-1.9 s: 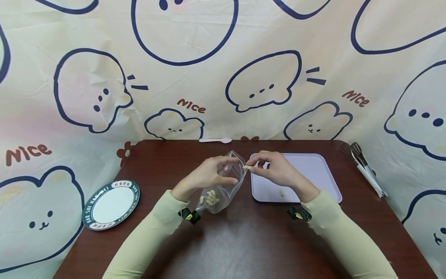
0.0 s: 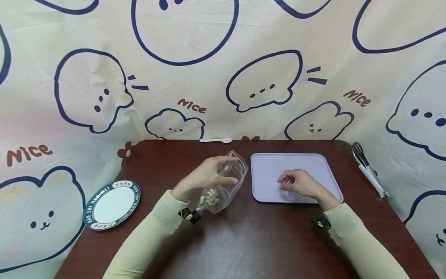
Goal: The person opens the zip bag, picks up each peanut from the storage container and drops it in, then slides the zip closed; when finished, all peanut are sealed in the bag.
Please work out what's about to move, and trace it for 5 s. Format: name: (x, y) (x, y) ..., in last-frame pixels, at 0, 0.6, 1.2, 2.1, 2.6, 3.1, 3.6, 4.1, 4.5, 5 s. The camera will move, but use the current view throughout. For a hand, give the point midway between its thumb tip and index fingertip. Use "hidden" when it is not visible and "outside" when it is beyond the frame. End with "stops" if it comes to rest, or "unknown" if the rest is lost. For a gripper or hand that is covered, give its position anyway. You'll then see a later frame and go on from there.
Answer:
peanut in shell: (284, 192) (283, 192) (280, 190) (260, 169) (246, 165) hidden hidden hidden hidden hidden
left hand: (233, 171) (234, 171) (233, 171) (234, 170) (234, 171) (234, 171) (232, 166) (227, 156) (225, 152) (222, 150)
right hand: (276, 185) (278, 192) (277, 190) (255, 171) (241, 167) (238, 169) (242, 168) (243, 172) (238, 183) (239, 175)

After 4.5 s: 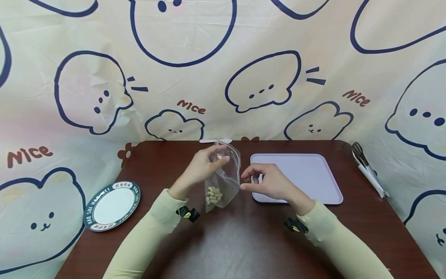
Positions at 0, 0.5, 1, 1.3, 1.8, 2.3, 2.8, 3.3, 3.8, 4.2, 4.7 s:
clear plastic zip bag: (222, 178) (222, 178) (224, 175) (226, 173) stops
left hand: (224, 153) (221, 151) (203, 139) (204, 145) (200, 144) (202, 144) (208, 144) (218, 142) (242, 148) (243, 152) (242, 152)
right hand: (237, 183) (238, 175) (243, 163) (247, 159) (254, 151) (254, 150) (253, 150) stops

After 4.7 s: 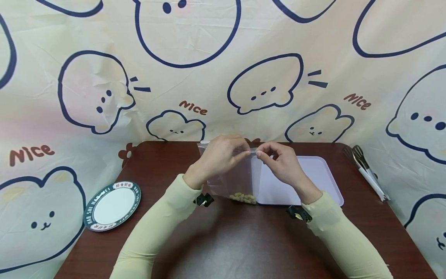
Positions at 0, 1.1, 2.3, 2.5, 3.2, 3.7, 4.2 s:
left hand: (245, 154) (237, 154) (208, 152) (204, 152) (197, 153) (199, 149) (197, 145)
right hand: (252, 153) (250, 155) (255, 154) (255, 153) (255, 154) (253, 157) (246, 173)

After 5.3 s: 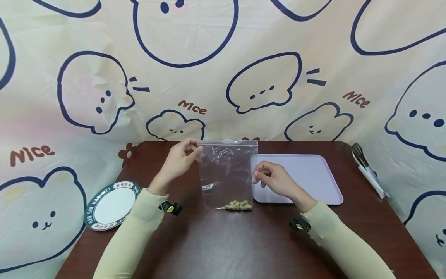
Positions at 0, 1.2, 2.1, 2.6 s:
left hand: (199, 146) (207, 164) (212, 196) (212, 194)
right hand: (249, 174) (245, 170) (243, 191) (244, 204)

